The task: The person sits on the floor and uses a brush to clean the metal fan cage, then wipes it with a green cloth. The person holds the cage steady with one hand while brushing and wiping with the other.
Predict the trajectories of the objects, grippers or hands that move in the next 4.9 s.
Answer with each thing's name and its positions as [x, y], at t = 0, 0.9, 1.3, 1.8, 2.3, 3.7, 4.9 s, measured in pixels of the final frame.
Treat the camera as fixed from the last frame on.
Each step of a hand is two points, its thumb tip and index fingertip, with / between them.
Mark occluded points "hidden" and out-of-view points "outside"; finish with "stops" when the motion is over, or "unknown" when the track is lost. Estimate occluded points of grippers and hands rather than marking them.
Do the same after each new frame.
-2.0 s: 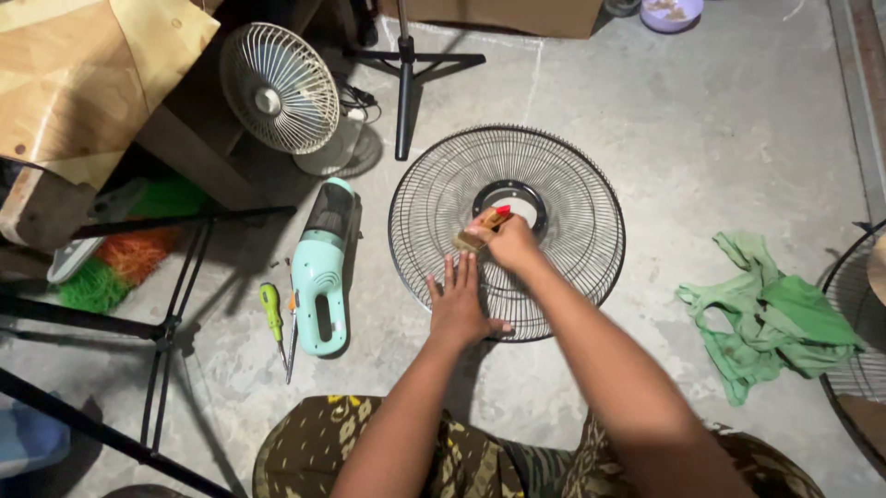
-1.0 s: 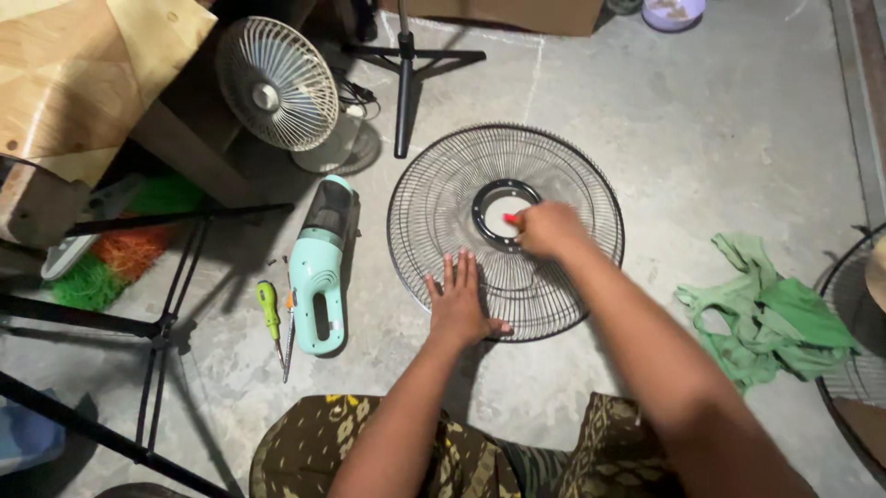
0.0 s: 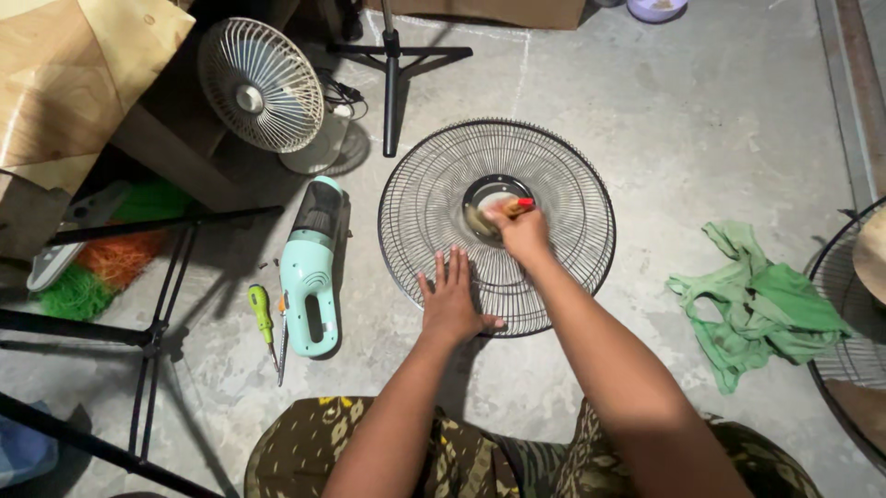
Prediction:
small paintbrush with red-tipped handle: [498, 213] [524, 233] [540, 242] [504, 259] [589, 266] [521, 244] [626, 252]
right hand: [483, 219]/[492, 213] [513, 238]/[515, 238] [528, 252]/[530, 247] [488, 270]/[495, 265] [582, 271]/[580, 260] [525, 250]/[511, 234] [616, 246]/[616, 248]

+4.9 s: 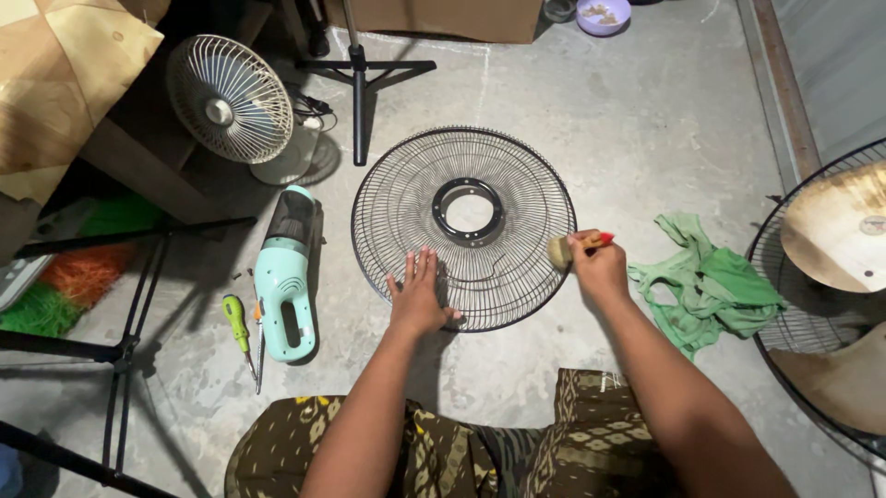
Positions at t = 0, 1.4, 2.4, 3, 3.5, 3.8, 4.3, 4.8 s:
small paintbrush with red-tipped handle: [579, 245] [537, 275] [514, 310] [539, 306] [536, 277] [534, 287] stops
left hand: [459, 318]/[428, 251] [449, 323]/[436, 258] [457, 326]/[454, 272] stops
right hand: [570, 240]/[570, 242] [523, 288]/[517, 281] [509, 312]/[510, 312] [521, 295]/[537, 307] [525, 267]/[525, 276] [524, 273]/[530, 286] [527, 280]/[539, 296] [522, 285]/[531, 300]

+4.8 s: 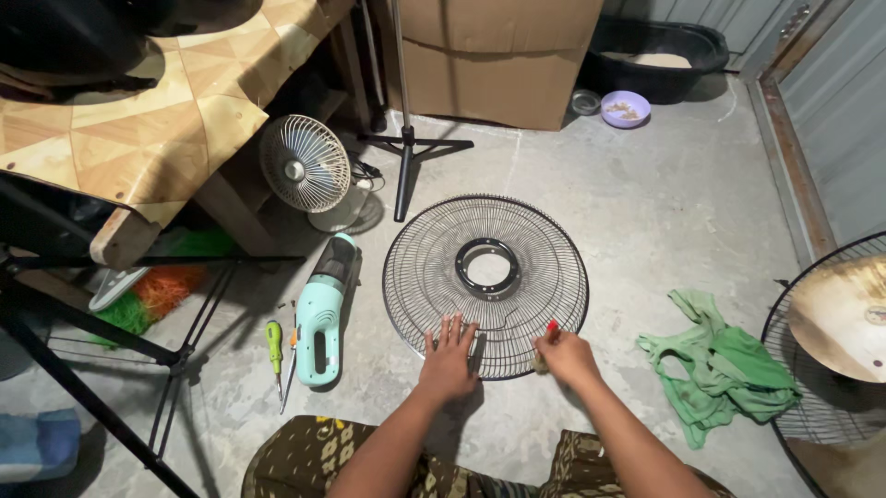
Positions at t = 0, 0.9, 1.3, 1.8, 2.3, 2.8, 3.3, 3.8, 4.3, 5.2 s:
small paintbrush with red-tipped handle: [545, 346] [557, 342] [555, 336] [569, 351] [544, 317] [567, 340] [537, 317] [553, 316] [547, 320] [570, 298]
left hand: [475, 377]/[472, 322] [470, 371]/[469, 319] [469, 370]/[468, 319] [470, 368]/[468, 319] [467, 367]/[467, 319] [467, 366]/[468, 319] [468, 370]/[469, 320] [464, 364]/[466, 318] [471, 370]/[466, 321] [521, 367]/[513, 311]
right hand: [534, 338]/[543, 354] [551, 338]/[550, 344] [546, 332]/[546, 338] [565, 337]/[568, 352] [531, 315]/[531, 311] [562, 328]/[575, 340] [525, 314]/[525, 308] [544, 314]/[542, 314] [542, 310]/[545, 324] [562, 297]/[566, 290]

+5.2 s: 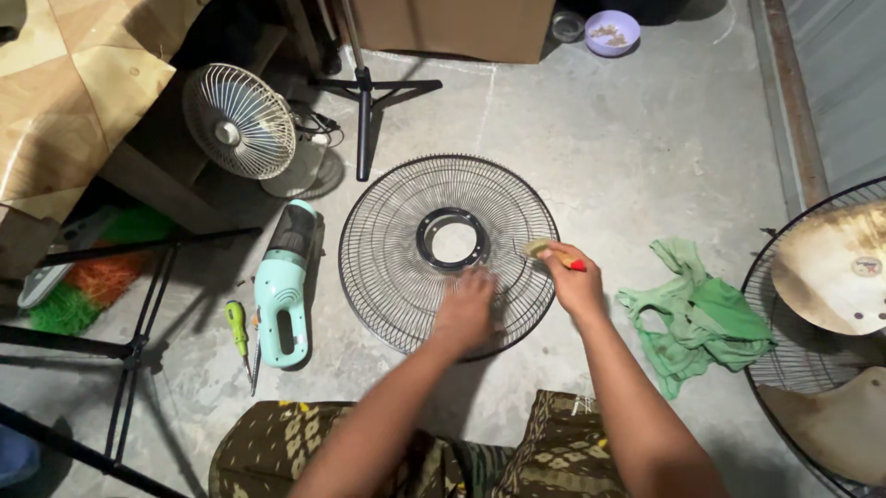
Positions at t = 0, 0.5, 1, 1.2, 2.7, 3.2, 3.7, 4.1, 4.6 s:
small paintbrush with red-tipped handle: [554, 255] [541, 259] [523, 268] [507, 261] [456, 243] [504, 229] [467, 304] [478, 248] [479, 318]
left hand: [504, 329]/[493, 272] [437, 341]/[418, 275] [449, 335]/[427, 276] [453, 332]/[429, 276] [448, 340]/[431, 282] [448, 341]/[432, 283] [449, 339]/[422, 271] stops
right hand: [545, 254]/[550, 246] [532, 261]/[526, 252] [514, 269]/[510, 265] [502, 262]/[506, 252] [442, 249]/[461, 251] [493, 235]/[508, 236] [467, 314]/[461, 301] [467, 252]/[479, 249] [470, 321]/[472, 316]

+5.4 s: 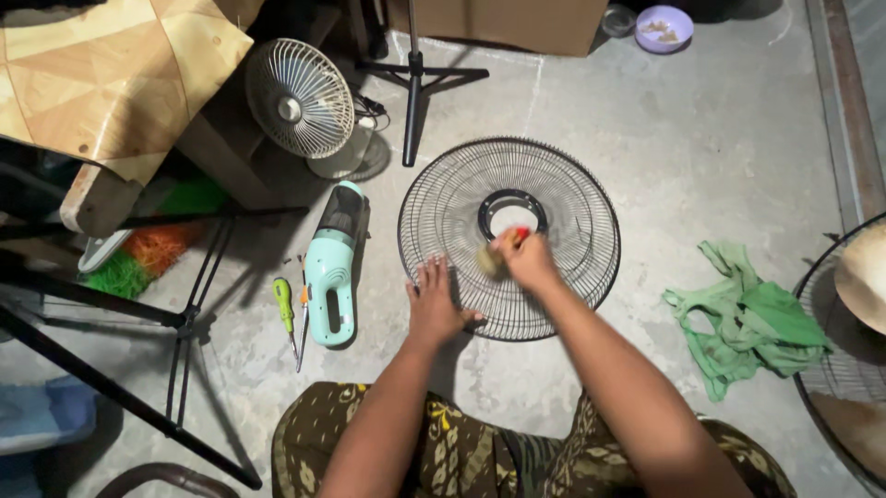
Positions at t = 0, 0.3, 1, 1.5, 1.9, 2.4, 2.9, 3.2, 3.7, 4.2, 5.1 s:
small paintbrush with red-tipped handle: [503, 250] [475, 273] [454, 270] [524, 281] [544, 259] [519, 370] [524, 264] [498, 330] [482, 345] [490, 304] [588, 255]
left hand: [480, 317]/[442, 255] [479, 316]/[433, 257] [471, 315]/[439, 257] [474, 319]/[463, 266] [474, 328]/[463, 265] [474, 325]/[466, 263] [459, 314]/[472, 266] [458, 297]/[473, 255] [469, 295]/[476, 261] [466, 272]/[473, 254] [505, 313]/[492, 265]
right hand: [498, 238]/[497, 249] [475, 280]/[469, 265] [449, 276]/[451, 266] [523, 295]/[518, 276] [538, 271]/[536, 264] [527, 387]/[515, 371] [513, 270]/[513, 263] [495, 351]/[490, 340] [472, 355]/[470, 338] [492, 318]/[484, 305] [582, 263]/[578, 257]

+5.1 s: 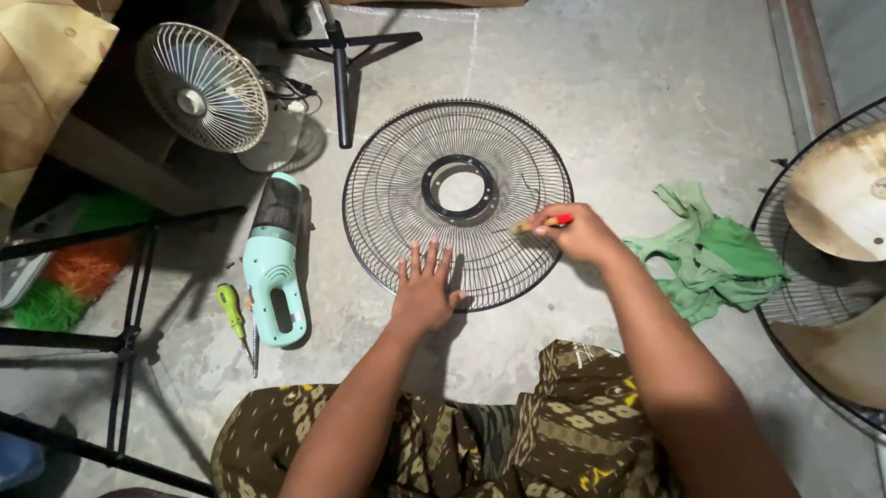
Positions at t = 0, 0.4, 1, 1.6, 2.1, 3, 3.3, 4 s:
small paintbrush with red-tipped handle: [541, 223] [512, 255] [523, 209] [558, 235] [557, 240] [514, 279] [509, 272] [540, 258]
left hand: [464, 292]/[446, 244] [464, 290]/[446, 242] [464, 291]/[447, 242] [464, 295]/[446, 245] [463, 290]/[447, 240] [465, 286]/[449, 236] [464, 293]/[448, 242] [447, 314]/[446, 243]
right hand: [537, 231]/[532, 226] [522, 273]/[504, 268] [515, 213]/[522, 209] [555, 225]/[552, 227] [551, 233]/[558, 234] [503, 278]/[508, 280] [497, 269]/[504, 266] [530, 245]/[537, 247]

